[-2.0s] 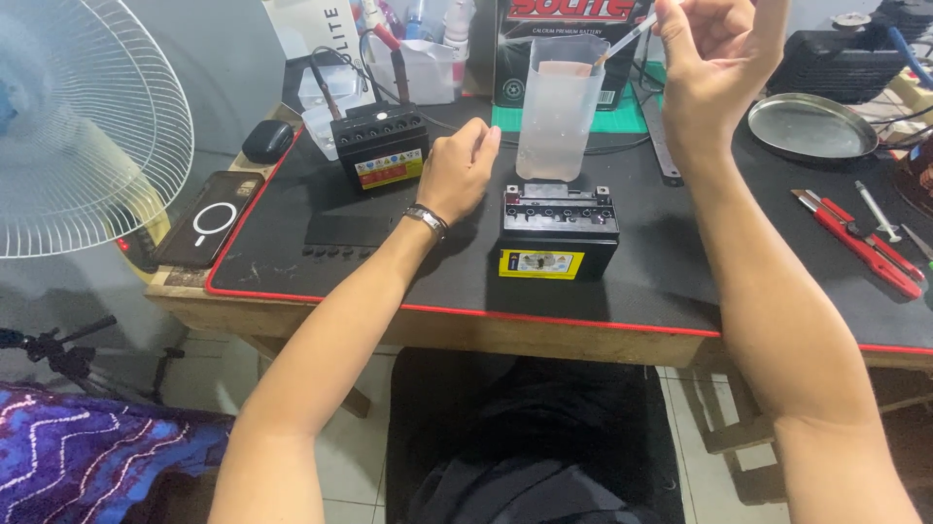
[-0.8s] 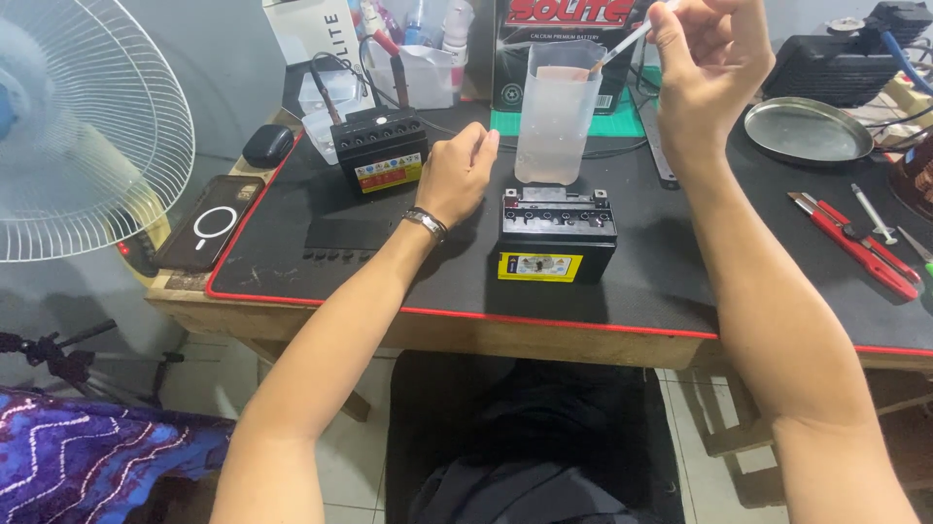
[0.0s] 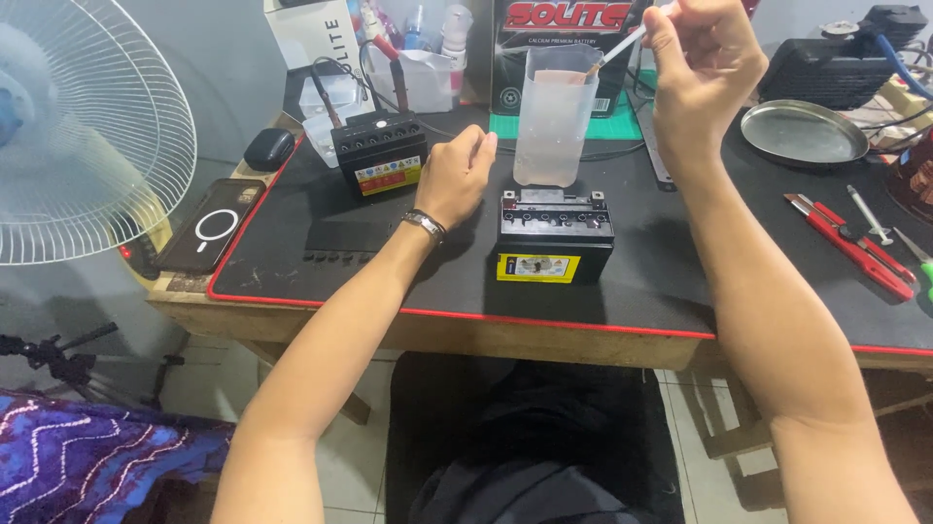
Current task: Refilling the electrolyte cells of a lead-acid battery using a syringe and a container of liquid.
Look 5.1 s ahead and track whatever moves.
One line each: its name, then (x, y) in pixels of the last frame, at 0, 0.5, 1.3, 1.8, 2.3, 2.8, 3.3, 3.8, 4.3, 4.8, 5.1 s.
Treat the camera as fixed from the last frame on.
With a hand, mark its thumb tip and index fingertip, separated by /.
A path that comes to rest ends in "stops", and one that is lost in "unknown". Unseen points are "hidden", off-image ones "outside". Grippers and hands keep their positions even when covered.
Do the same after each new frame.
slim clear syringe with white plunger: (625, 44) (643, 26) (554, 138) (551, 145) (540, 155) (532, 166) stops
left hand: (492, 137)/(480, 164) (485, 127)/(485, 156) (473, 112)/(478, 137) (506, 156)/(516, 144) (515, 169)/(523, 157) (522, 182)/(526, 172) (525, 185)/(527, 170) (525, 188)/(528, 170) (527, 190)/(529, 180) stops
right hand: (650, 10)/(670, 24) outside (570, 84)/(590, 55) (557, 98)/(574, 75) (539, 120)/(553, 91) (528, 132)/(538, 108) (527, 137)/(530, 112) stops

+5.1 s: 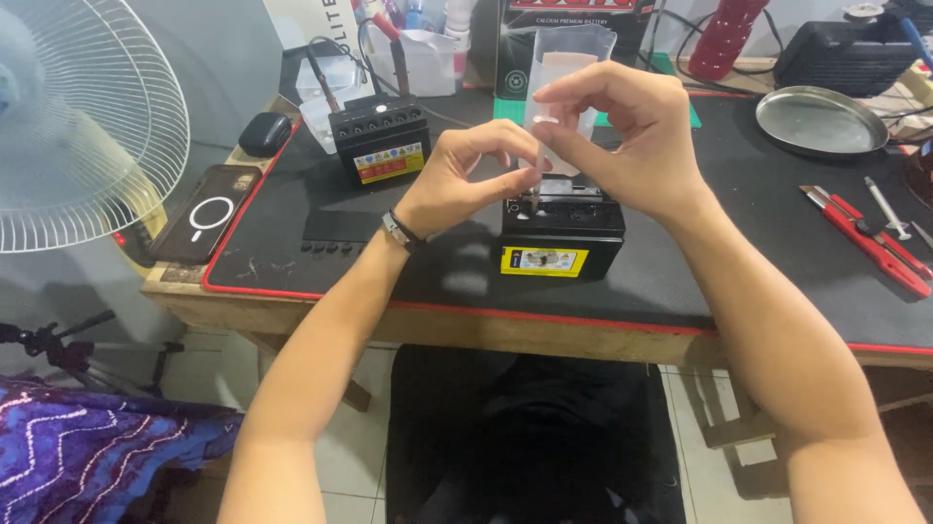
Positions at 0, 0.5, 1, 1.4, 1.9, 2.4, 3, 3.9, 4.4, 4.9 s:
right hand: (536, 122)/(542, 102) (541, 120)/(542, 105) (540, 117)/(539, 116) (535, 124)/(540, 127) (539, 122)/(553, 127) (544, 116)/(565, 102) (540, 115)/(563, 100) (536, 122)/(554, 69) (568, 115)/(563, 72) (573, 111)/(566, 109)

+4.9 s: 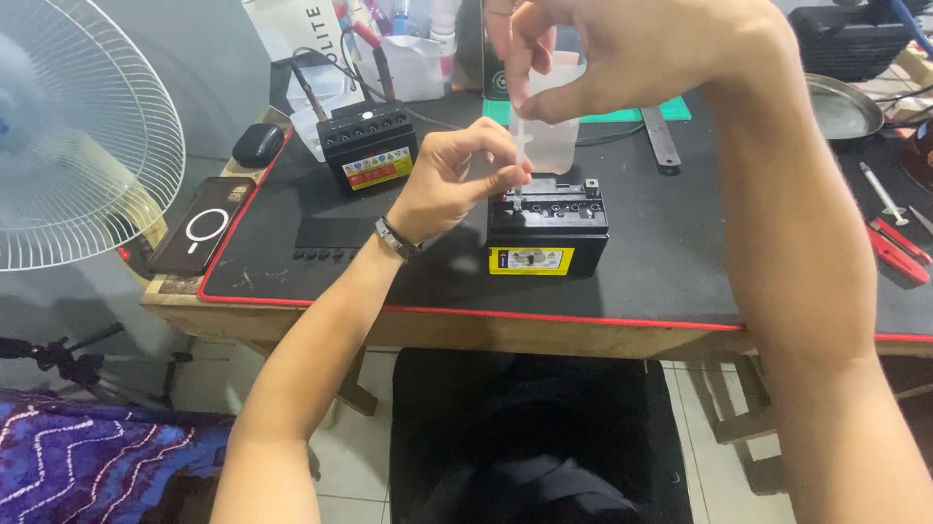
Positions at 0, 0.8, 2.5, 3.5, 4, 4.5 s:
right hand: (541, 110)/(535, 109) (544, 101)/(523, 90) (552, 71)/(537, 71) (535, 70)/(531, 69) unknown

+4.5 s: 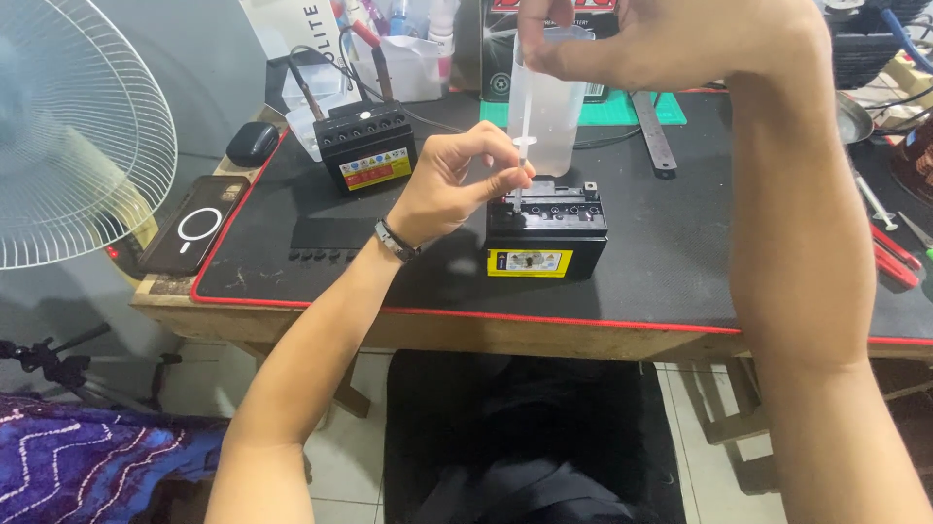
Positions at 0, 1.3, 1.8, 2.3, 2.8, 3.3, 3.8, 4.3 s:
left hand: (523, 179)/(525, 175) (522, 179)/(525, 179) (525, 178)/(525, 181) (524, 178)/(525, 181) (525, 180)/(523, 177) (529, 181)/(517, 163) (530, 180)/(513, 142) (531, 182)/(512, 150)
right hand: (541, 50)/(542, 56) (536, 25)/(525, 30) (541, 23)/(540, 33) (536, 22)/(530, 30) (519, 52)/(529, 46) (545, 178)/outside (513, 164)/(560, 14) (515, 166)/(542, 32)

